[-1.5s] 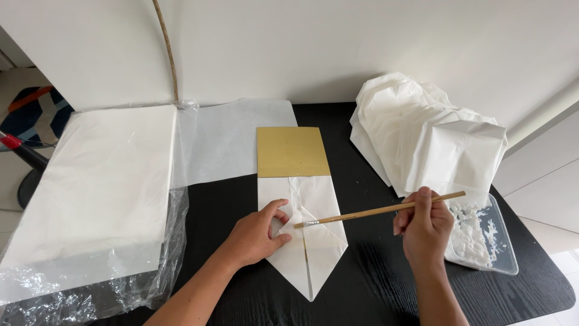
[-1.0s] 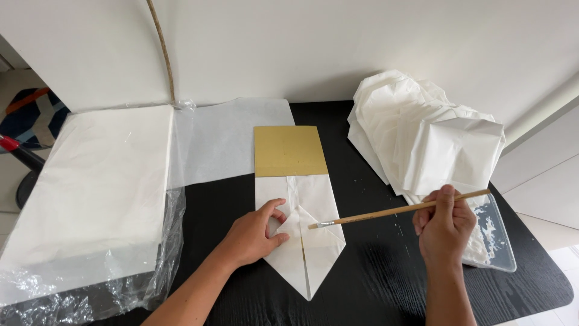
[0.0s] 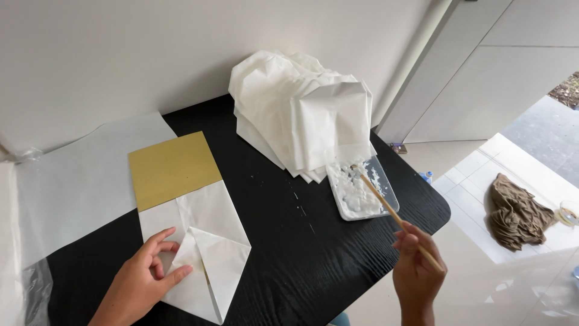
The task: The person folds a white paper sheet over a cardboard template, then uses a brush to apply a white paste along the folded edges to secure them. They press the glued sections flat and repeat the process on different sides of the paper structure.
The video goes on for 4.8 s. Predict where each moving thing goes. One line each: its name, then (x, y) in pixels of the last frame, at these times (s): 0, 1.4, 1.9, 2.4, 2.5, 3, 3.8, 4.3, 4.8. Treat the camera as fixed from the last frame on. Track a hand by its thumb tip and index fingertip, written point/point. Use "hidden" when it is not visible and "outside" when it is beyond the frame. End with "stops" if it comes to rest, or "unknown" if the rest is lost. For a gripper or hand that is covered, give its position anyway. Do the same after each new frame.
white paper folded around a tan cardboard template: (191, 216) (174, 230) (178, 230) (179, 230) (179, 229) (175, 236) (175, 239) (180, 235) (178, 234)
left hand: (188, 269)/(173, 231) (182, 291)/(172, 237) (185, 270)/(184, 236) (239, 316)/(204, 257) outside/(211, 260) outside/(196, 271) outside/(196, 276) (228, 321)/(209, 260) (233, 315)/(210, 257)
right hand: (410, 237)/(405, 226) (209, 281)/(207, 263) (201, 275)/(213, 258) (205, 270)/(215, 259) (210, 269)/(214, 260) (212, 318)/(200, 273) (212, 314)/(202, 273) (213, 303)/(213, 256) (219, 293)/(211, 257)

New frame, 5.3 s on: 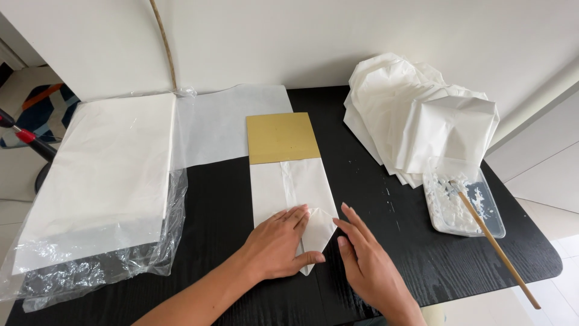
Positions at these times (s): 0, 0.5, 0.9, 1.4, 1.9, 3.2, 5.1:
white paper folded around a tan cardboard template: (290, 184) (292, 189) (292, 209) (295, 226) (296, 221) (297, 196) (323, 212)
left hand: (325, 259)/(310, 212) (310, 249)/(307, 210) outside/(290, 283) (295, 322)/(292, 317) (304, 291)/(297, 297) (312, 261)/(303, 239) unknown
right hand: (338, 242)/(332, 221) (297, 299)/(307, 245) outside/(299, 292) outside/(309, 313) (318, 294)/(320, 291) (314, 271)/(331, 270) (515, 262)/(512, 250)

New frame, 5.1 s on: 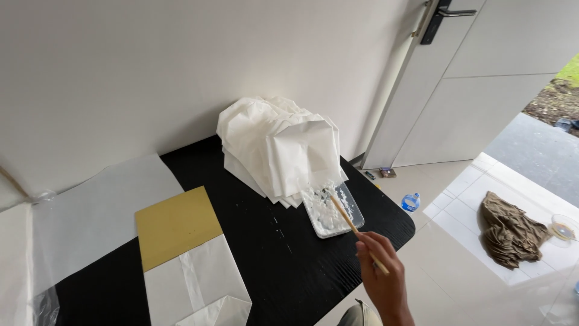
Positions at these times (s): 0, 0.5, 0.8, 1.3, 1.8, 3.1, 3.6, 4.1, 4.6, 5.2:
wooden-handled paste brush: (356, 232) (382, 239) (395, 237) (363, 276) (322, 303) (313, 302) (301, 294) (309, 295) (318, 299) (324, 306)
white paper folded around a tan cardboard template: (192, 276) (192, 276) (186, 278) (176, 281) (176, 280) (179, 279) stops
right hand: (359, 247)/(356, 237) (395, 239)/(388, 237) (417, 240)/(405, 239) (361, 277)/(355, 280) (309, 306)/(309, 309) (294, 304)/(292, 312) (285, 293)/(285, 301) (291, 296)/(292, 302) (300, 302)/(298, 310) (309, 311)/(308, 319)

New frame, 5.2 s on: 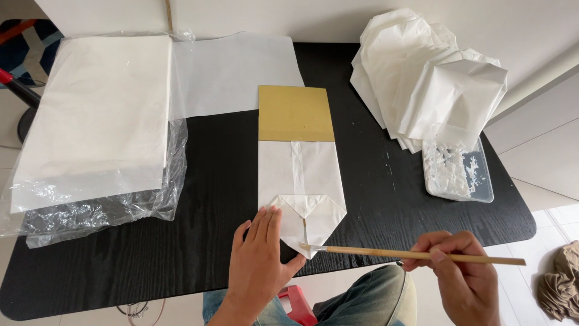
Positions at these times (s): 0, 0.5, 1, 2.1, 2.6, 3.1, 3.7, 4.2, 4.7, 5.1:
wooden-handled paste brush: (413, 254) (422, 266) (443, 274) (421, 267) (418, 273) (414, 268) (441, 280) (421, 274) (435, 252) (401, 234)
left hand: (304, 254)/(278, 212) (304, 255)/(279, 211) (305, 252)/(279, 211) (308, 255)/(280, 211) (307, 255)/(281, 210) (311, 253)/(280, 210) (308, 251)/(280, 209) (310, 253)/(279, 209) (309, 254)/(297, 211) (305, 258)/(296, 222)
right hand: (436, 252)/(432, 258) (447, 264)/(445, 268) (476, 275)/(476, 278) (456, 266)/(452, 268) (456, 269)/(453, 274) (450, 267)/(448, 272) (478, 283)/(478, 288) (456, 273)/(454, 278) (483, 243)/(470, 247) (440, 217)/(430, 221)

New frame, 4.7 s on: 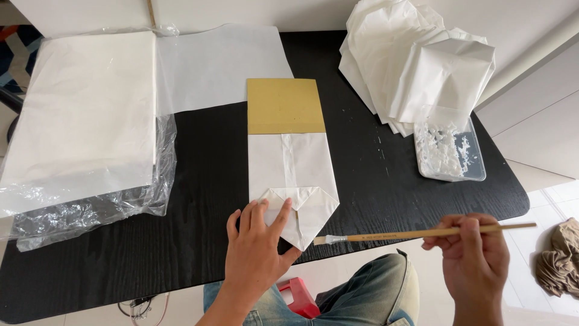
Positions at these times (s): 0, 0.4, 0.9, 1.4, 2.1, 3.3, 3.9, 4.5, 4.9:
wooden-handled paste brush: (425, 234) (391, 218) (389, 194) (386, 190) (381, 190) (393, 203) (391, 203) (359, 201) (402, 206)
left hand: (301, 243)/(288, 202) (297, 248)/(287, 213) (298, 249)/(295, 207) (296, 250)/(295, 208) (301, 247)/(295, 206) (296, 255)/(294, 207) (302, 251)/(293, 202) (299, 255)/(284, 188) (297, 257)/(285, 191)
right hand: (471, 222)/(459, 226) (428, 199)/(419, 203) (416, 170)/(407, 175) (412, 162)/(407, 170) (403, 164)/(400, 171) (418, 184)/(412, 191) (415, 185)/(410, 192) (380, 180)/(377, 188) (427, 187)/(423, 194)

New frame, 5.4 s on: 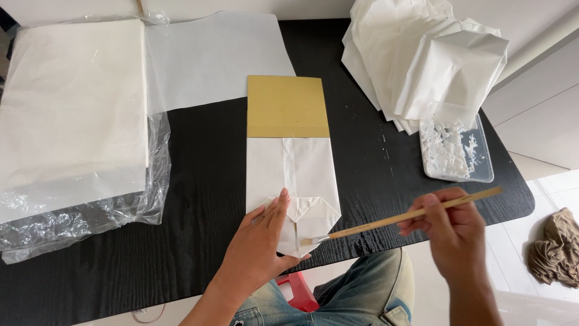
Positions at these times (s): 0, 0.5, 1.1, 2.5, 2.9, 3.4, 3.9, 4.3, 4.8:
wooden-handled paste brush: (401, 217) (377, 216) (421, 218) (395, 214) (407, 218) (406, 216) (406, 214) (385, 217) (390, 216)
right hand: (427, 201)/(421, 207) (404, 199)/(399, 206) (457, 203)/(452, 210) (432, 193)/(422, 198) (443, 195)/(432, 202) (441, 194)/(432, 201) (439, 192)/(427, 202) (421, 191)/(409, 202) (425, 193)/(416, 201)

